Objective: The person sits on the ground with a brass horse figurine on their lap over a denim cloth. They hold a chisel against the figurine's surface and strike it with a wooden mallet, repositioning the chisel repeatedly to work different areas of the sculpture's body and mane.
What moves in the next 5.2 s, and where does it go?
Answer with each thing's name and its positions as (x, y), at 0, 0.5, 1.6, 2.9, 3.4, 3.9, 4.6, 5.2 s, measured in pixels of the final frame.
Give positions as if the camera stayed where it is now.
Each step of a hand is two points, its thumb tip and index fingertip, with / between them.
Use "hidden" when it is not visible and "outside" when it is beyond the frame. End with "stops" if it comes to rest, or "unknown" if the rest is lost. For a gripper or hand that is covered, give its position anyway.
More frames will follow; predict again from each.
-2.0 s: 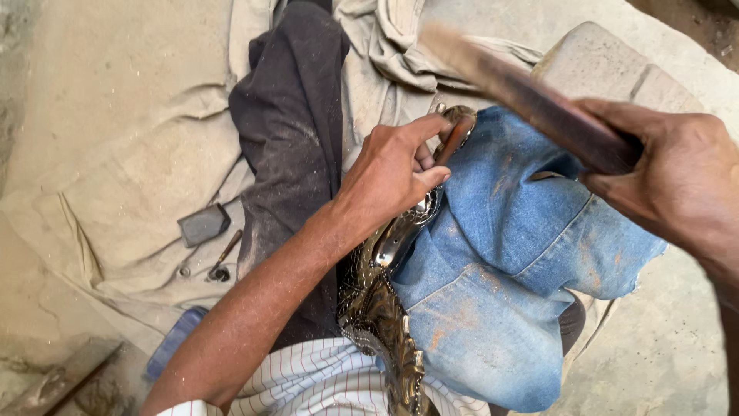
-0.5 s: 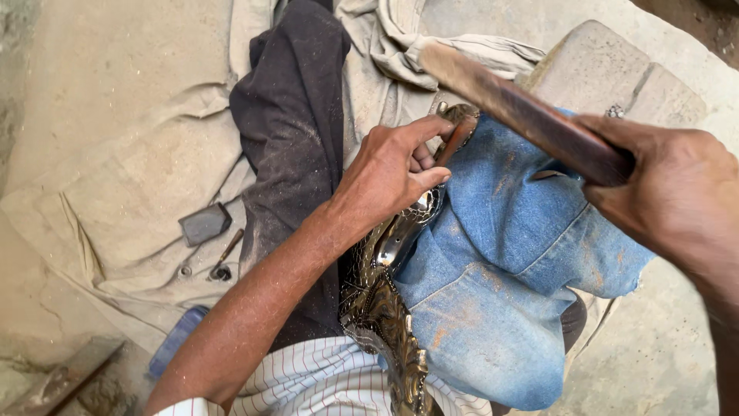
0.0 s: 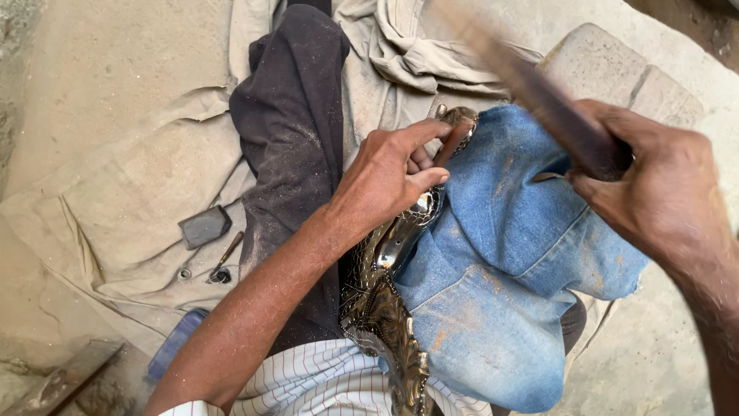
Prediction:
dark wooden mallet stick: (538, 95) (519, 114) (573, 135) (574, 86) (535, 127) (531, 101) (522, 101) (597, 63)
right hand: (584, 167)/(579, 99) (593, 185)/(572, 118) (626, 217)/(617, 146) (603, 194)/(624, 112) (608, 195)/(589, 134) (591, 177)/(586, 117) (593, 162)/(580, 104) (582, 152)/(614, 98)

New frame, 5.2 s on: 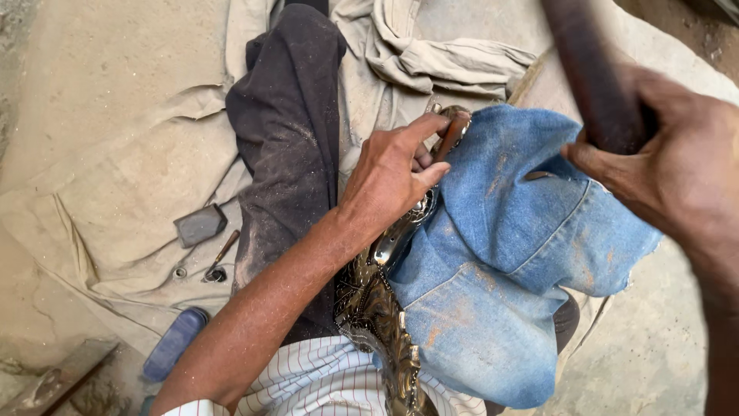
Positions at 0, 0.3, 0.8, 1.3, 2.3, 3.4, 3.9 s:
dark wooden mallet stick: (589, 64) (555, 94) (559, 91) (693, 211) (707, 183) (595, 142) (579, 86)
small brown chisel: (450, 138) (452, 138) (455, 138) (305, 174) (448, 131) (457, 139) (461, 136)
left hand: (447, 168)/(449, 121) (447, 168)/(450, 122) (451, 167)/(453, 121) (309, 187)/(301, 157) (449, 160)/(453, 112) (451, 169)/(457, 122) (451, 167)/(461, 119)
right hand: (575, 151)/(606, 98) (577, 165)/(580, 115) (568, 170)/(577, 104) (586, 187)/(598, 206) (633, 199)/(635, 203) (609, 194)/(600, 130) (587, 166)/(597, 108)

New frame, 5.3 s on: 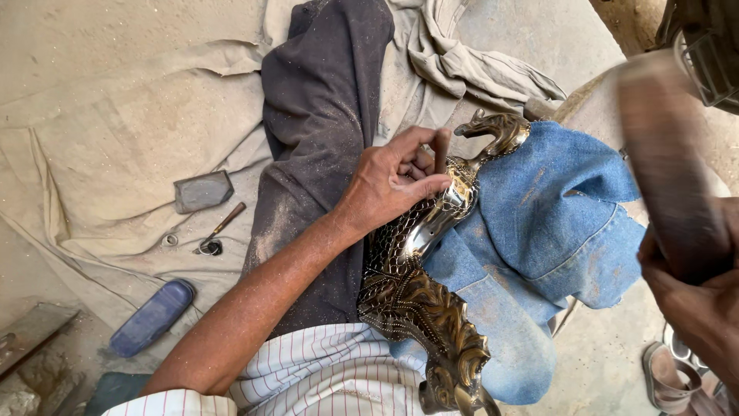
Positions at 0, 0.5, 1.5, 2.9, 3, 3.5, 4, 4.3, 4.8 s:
dark wooden mallet stick: (670, 173) (647, 146) (716, 127) outside (655, 186) (711, 148) (663, 156) (663, 134) (575, 145)
small brown chisel: (440, 154) (465, 170) (470, 175) (472, 172) (472, 174) (471, 173) (450, 162) (436, 163) (440, 164)
left hand: (449, 182)/(447, 139) (462, 200)/(470, 151) (461, 203)/(472, 155) (462, 197)/(478, 150) (463, 201)/(479, 155) (461, 199)/(479, 155) (454, 190)/(457, 144) (449, 188)/(440, 155) (455, 186)/(443, 142)
right hand: (638, 254)/(655, 227) (677, 224)/(690, 178) (674, 238)/(683, 202) (667, 225)/(681, 216) (672, 252)/(685, 217) (678, 244)/(682, 214) (660, 242)/(682, 221) (677, 228)/(699, 201) (690, 184)/(672, 145)

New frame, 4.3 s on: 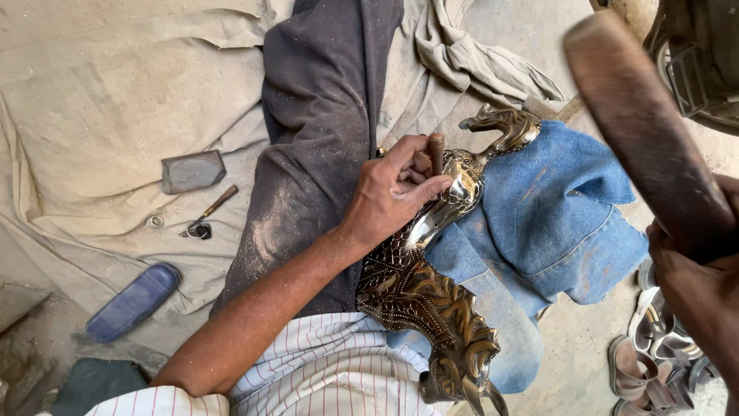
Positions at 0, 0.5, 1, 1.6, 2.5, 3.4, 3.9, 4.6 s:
dark wooden mallet stick: (652, 141) (573, 146) (564, 147) (567, 137) (553, 142) (669, 83) (625, 93) (661, 67)
left hand: (447, 182)/(441, 148) (454, 180)/(446, 135) (455, 181)/(443, 143) (457, 181)/(450, 142) (459, 180)/(455, 138) (451, 184)/(445, 142) (449, 187)/(447, 148) (451, 176)/(441, 140)
right hand: (658, 231)/(680, 206) (678, 190)/(666, 152) (669, 166)/(646, 151) (677, 181)/(655, 146) (683, 206)/(653, 166) (658, 203)/(643, 156) (657, 231)/(648, 184) (717, 168)/(695, 147)

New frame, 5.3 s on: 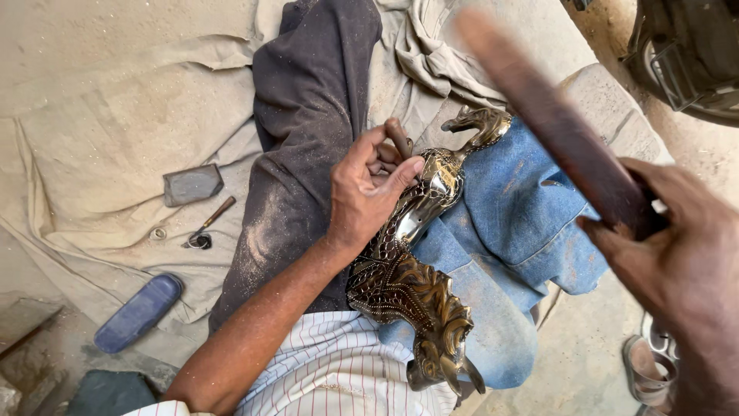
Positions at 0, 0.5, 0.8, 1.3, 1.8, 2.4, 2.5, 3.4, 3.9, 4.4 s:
dark wooden mallet stick: (557, 127) (614, 245) (611, 270) (546, 209) (566, 193) (604, 162) (522, 189) (650, 253) (562, 219) (553, 220)
small brown chisel: (400, 141) (456, 176) (457, 175) (461, 185) (462, 184) (466, 184) (462, 187) (462, 176) stops
left hand: (425, 160)/(412, 126) (446, 198)/(465, 157) (443, 198)/(467, 156) (446, 205)/(472, 166) (445, 206)/(470, 169) (449, 204)/(471, 164) (450, 207)/(472, 166) (450, 201)/(471, 158) (452, 202)/(471, 162) (451, 203)/(472, 164)
right hand: (580, 227)/(615, 167) (532, 301)/(562, 271) (536, 302)/(559, 293) (537, 284)/(563, 266) (536, 264)/(566, 251) (542, 249)/(571, 236) (537, 264)/(560, 248) (571, 273)/(603, 256) (563, 289)/(594, 263) (572, 289)/(596, 279)

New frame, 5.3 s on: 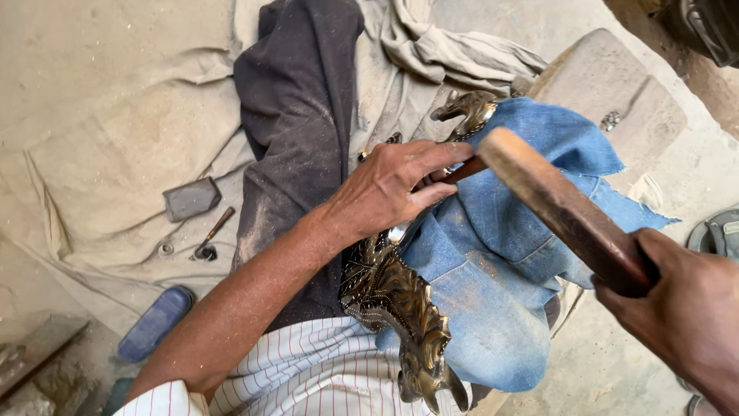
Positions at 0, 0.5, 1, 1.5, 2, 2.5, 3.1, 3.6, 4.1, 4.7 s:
dark wooden mallet stick: (566, 214) (601, 193) (595, 192) (596, 190) (705, 220) (703, 179) (683, 162) (650, 172) (577, 203) (611, 373)
small brown chisel: (464, 171) (469, 163) (470, 164) (471, 162) (474, 164) (475, 162) (475, 165) (472, 162) (469, 167) (316, 175)
left hand: (457, 193)/(475, 147) (458, 189)/(477, 138) (459, 193)/(478, 143) (458, 191)/(479, 141) (460, 191)/(483, 140) (461, 189)/(484, 139) (459, 190)/(481, 139) (460, 189)/(479, 141) (458, 190)/(480, 145) (326, 193)/(319, 159)
right hand: (596, 276)/(624, 260) (620, 268)/(656, 217) (616, 260)/(630, 210) (611, 262)/(624, 215) (627, 258)/(633, 220) (613, 250)/(663, 220) (623, 254)/(642, 235) (616, 254)/(651, 213) (609, 270)/(641, 219) (533, 318)/(586, 317)

